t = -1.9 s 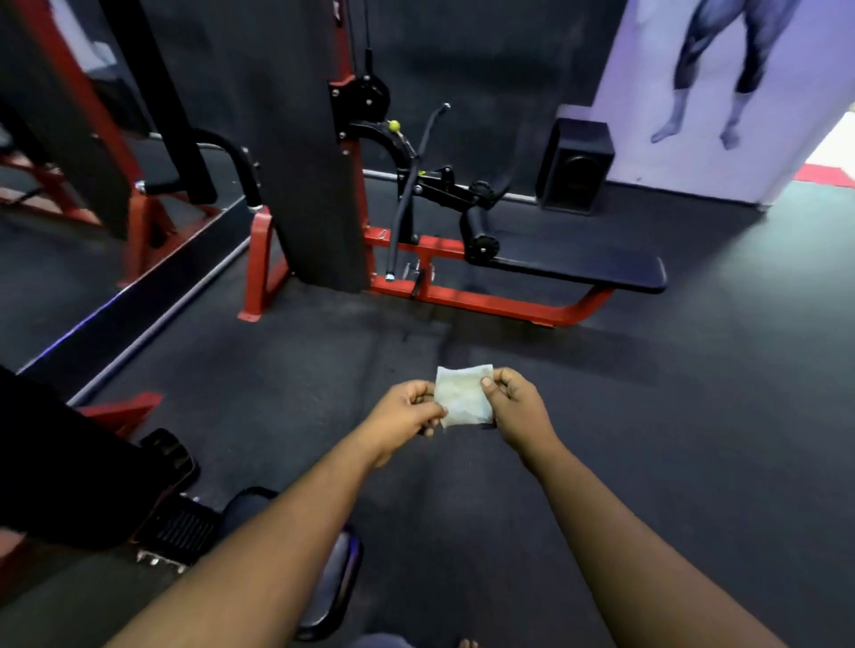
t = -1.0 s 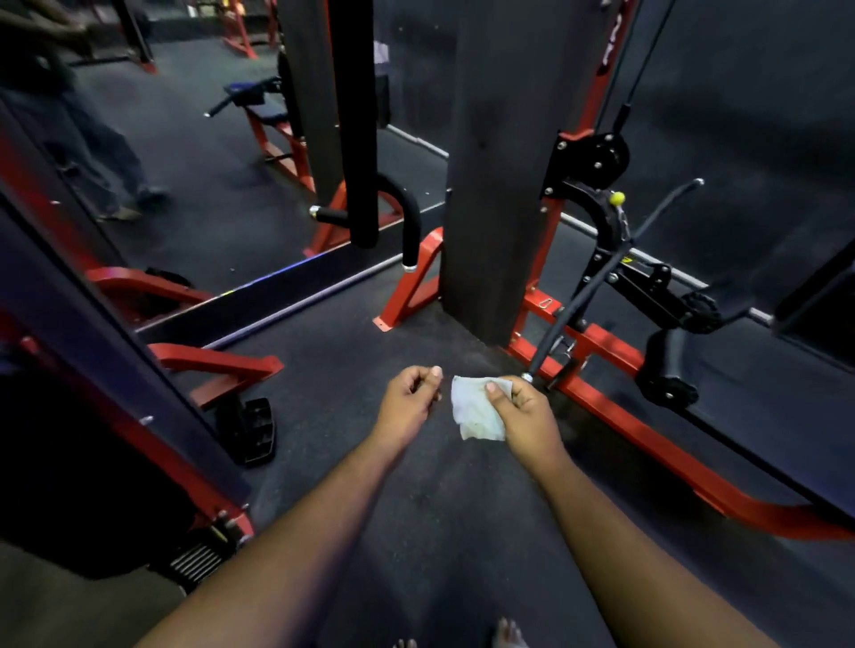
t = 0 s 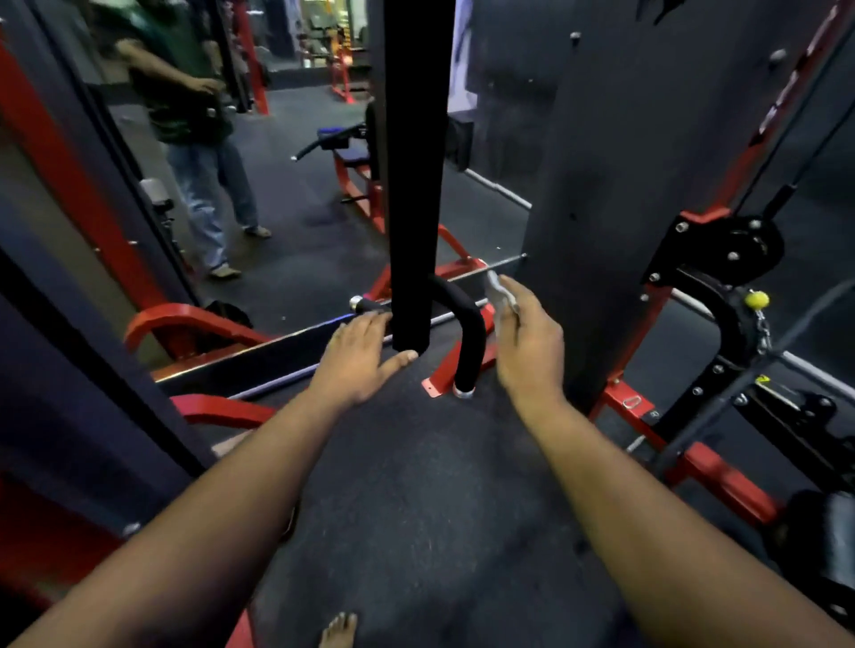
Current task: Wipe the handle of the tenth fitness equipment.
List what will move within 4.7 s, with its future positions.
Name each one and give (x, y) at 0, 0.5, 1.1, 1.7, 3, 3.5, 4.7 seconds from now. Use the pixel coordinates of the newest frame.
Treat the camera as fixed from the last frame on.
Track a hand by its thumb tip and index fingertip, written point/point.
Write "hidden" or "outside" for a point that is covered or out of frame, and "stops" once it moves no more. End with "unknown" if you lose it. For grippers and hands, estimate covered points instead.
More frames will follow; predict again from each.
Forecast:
white wet wipe: (501, 290) (443, 277) (465, 285) (452, 272) (472, 278) (486, 363) (456, 261)
black machine swing arm with handles: (413, 274) (422, 279) (422, 269) (437, 258) (438, 267) (443, 274) (443, 275)
left hand: (413, 350)/(386, 315) (413, 337)/(408, 323) (416, 333)/(410, 319) (417, 321)/(418, 313) stops
right hand: (510, 302)/(501, 278) (448, 264)/(449, 292) (442, 283)/(453, 289) (448, 291)/(454, 264) (473, 273)/(463, 279) (489, 346)/(487, 340) (459, 289)/(466, 253)

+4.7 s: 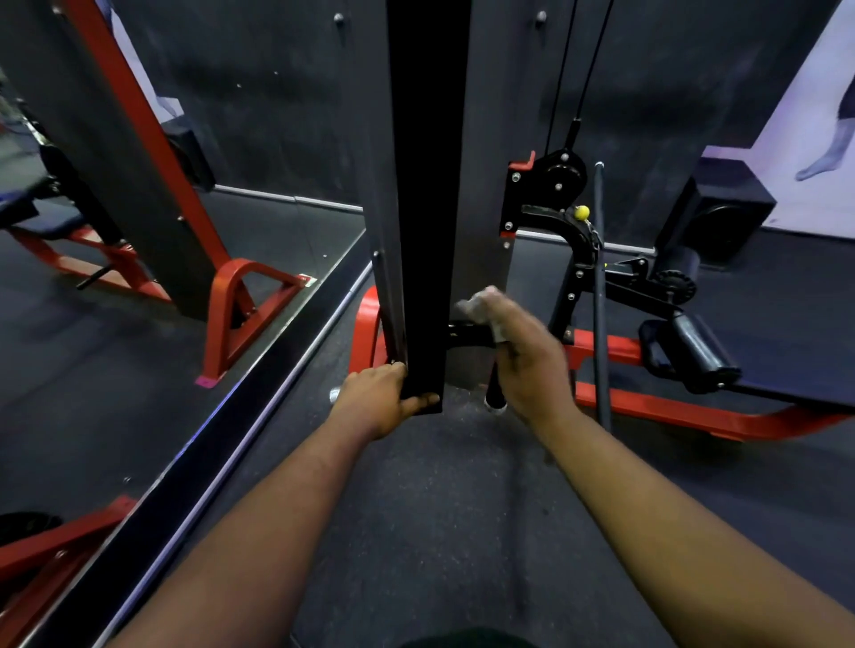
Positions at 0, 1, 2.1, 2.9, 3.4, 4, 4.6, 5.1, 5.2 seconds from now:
white wet wipe: (476, 309) (478, 324) (472, 335) (505, 339) (509, 390) (515, 399) (477, 362) (464, 383) (502, 373)
right hand: (496, 335)/(487, 296) (482, 325)/(460, 312) (493, 352)/(478, 323) (494, 391)/(470, 365) (528, 408)/(501, 383) (512, 410)/(503, 390) (484, 360)/(487, 352) (476, 389)/(462, 368) (522, 382)/(512, 354)

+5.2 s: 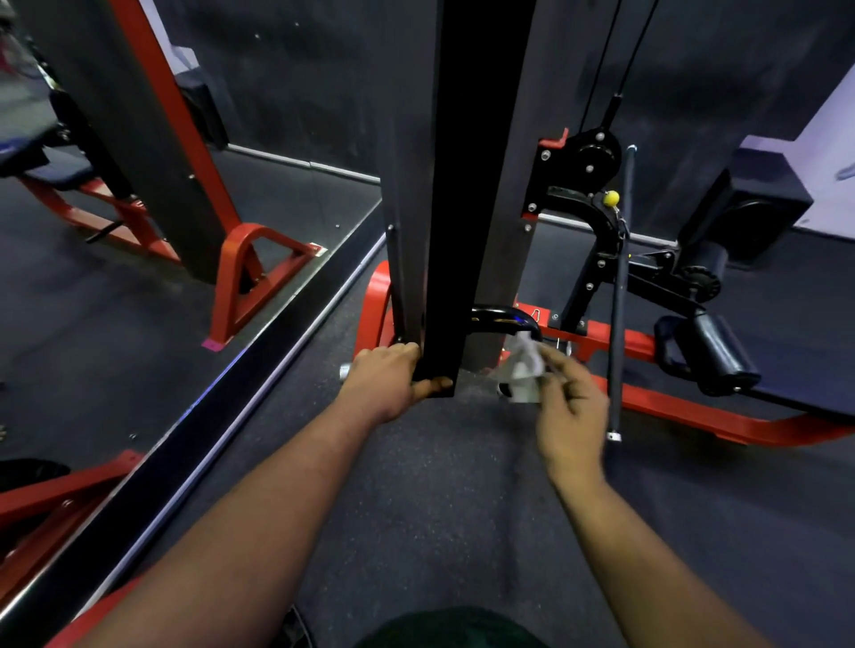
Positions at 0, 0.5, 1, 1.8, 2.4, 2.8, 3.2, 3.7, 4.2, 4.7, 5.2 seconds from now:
white wet wipe: (522, 366) (473, 318) (542, 322) (541, 328) (544, 342) (500, 307) (505, 310) (543, 361) (548, 330) (531, 304) (519, 309)
right hand: (543, 377)/(535, 347) (484, 318)/(480, 298) (546, 330)/(525, 324) (541, 325)/(512, 334) (551, 356)/(548, 331) (518, 336)/(500, 314) (514, 344)/(505, 313) (537, 368)/(526, 366) (540, 333)/(528, 327) (535, 301)/(512, 314) (545, 278)/(502, 340)

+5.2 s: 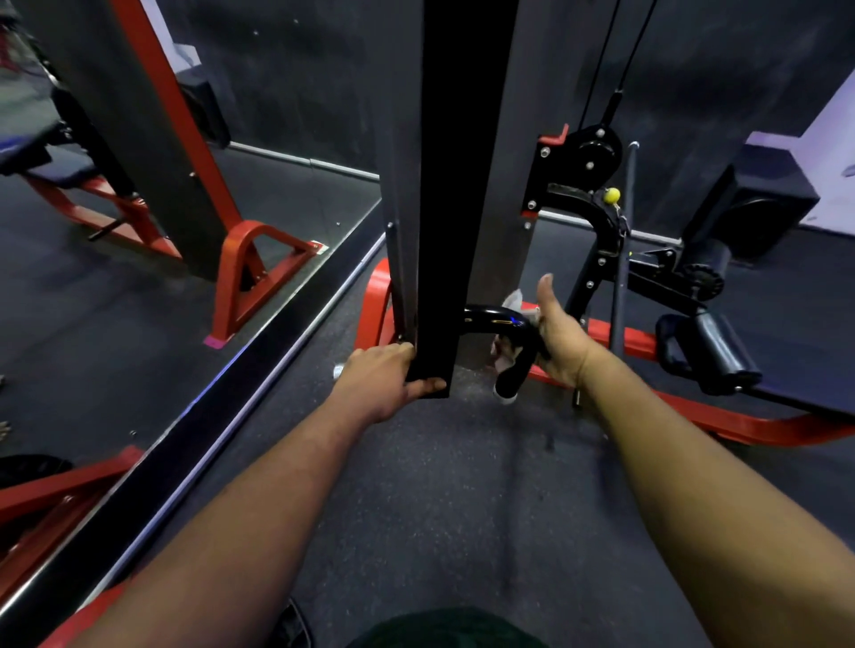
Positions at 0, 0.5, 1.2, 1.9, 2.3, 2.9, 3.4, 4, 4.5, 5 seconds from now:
white wet wipe: (512, 307) (538, 363) (526, 374) (507, 419) (362, 375) (387, 361) (395, 427) (378, 357) (373, 364) (401, 420)
left hand: (442, 381)/(414, 362) (441, 379)/(416, 358) (440, 379)/(414, 357) (372, 389)/(370, 354) (349, 390)/(354, 356) (347, 382)/(349, 359) (350, 382)/(354, 351) (358, 381)/(367, 353) (354, 385)/(360, 345) (356, 398)/(330, 350)
right hand: (538, 276)/(496, 339) (531, 362)/(511, 357) (524, 389)/(527, 377) (508, 442)/(501, 415) (376, 402)/(375, 372) (390, 371)/(400, 344) (393, 430)/(380, 420) (388, 370)/(374, 339) (379, 401)/(375, 374) (421, 448)/(401, 421)

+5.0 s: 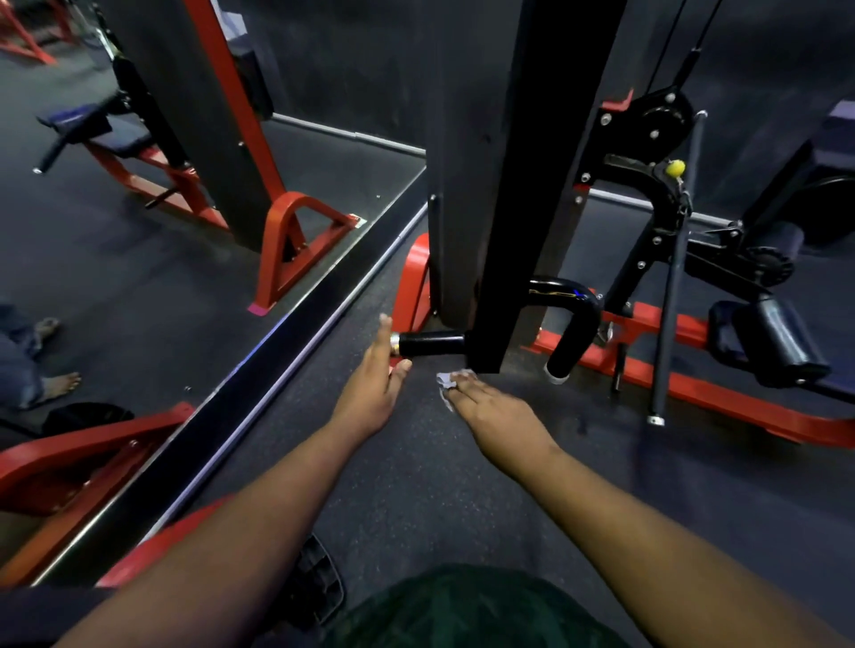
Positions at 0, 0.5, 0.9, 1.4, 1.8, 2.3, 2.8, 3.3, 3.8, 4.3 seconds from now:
white wet wipe: (450, 386) (582, 421) (715, 423) (735, 340) (718, 273) (680, 230) (664, 279) (670, 262) (690, 244) (692, 235)
long black cable pull bar: (680, 243) (680, 243) (680, 243) (686, 233) (675, 233) (661, 242) (667, 241) stops
left hand: (408, 362)/(384, 314) (531, 446)/(498, 415) (669, 438)/(640, 402) (703, 356)/(670, 341) (693, 307)/(660, 299) (681, 300)/(651, 303) (682, 297)/(666, 307) (683, 295)/(663, 303) stops
right hand: (469, 414)/(450, 387) (592, 431)/(575, 425) (725, 435)/(703, 425) (755, 349)/(732, 340) (735, 283)/(720, 274) (695, 239)/(680, 232) (684, 286)/(664, 278) (693, 275)/(671, 264) (687, 256)/(682, 249) (677, 249)/(686, 237)

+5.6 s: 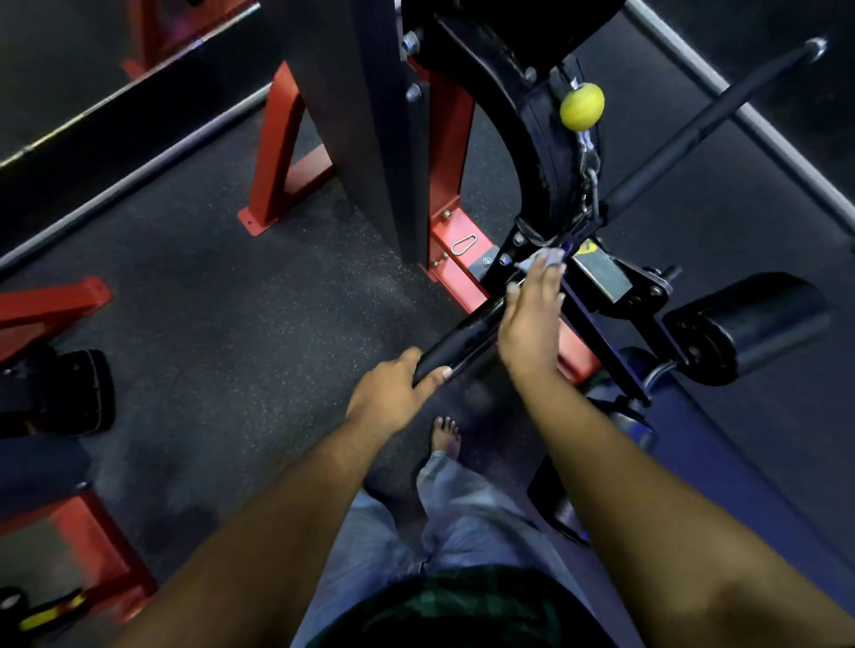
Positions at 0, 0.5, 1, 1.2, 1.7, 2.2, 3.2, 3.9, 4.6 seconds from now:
white wet wipe: (542, 261) (557, 254) (570, 282) (556, 269) (543, 288) (546, 259) (468, 310) (477, 296) (524, 301)
left hand: (446, 367)/(417, 371) (445, 367)/(416, 371) (445, 367)/(417, 374) (446, 369)/(417, 376) (444, 368)/(415, 373) (444, 368)/(414, 374) (428, 384)/(403, 381) stops
right hand: (515, 288)/(542, 259) (535, 253)/(575, 256) (570, 279)/(573, 281) (545, 276)/(532, 271) (545, 277)/(529, 276) (544, 292)/(539, 262) (504, 333)/(470, 309) (507, 331)/(476, 304) (508, 305)/(504, 293)

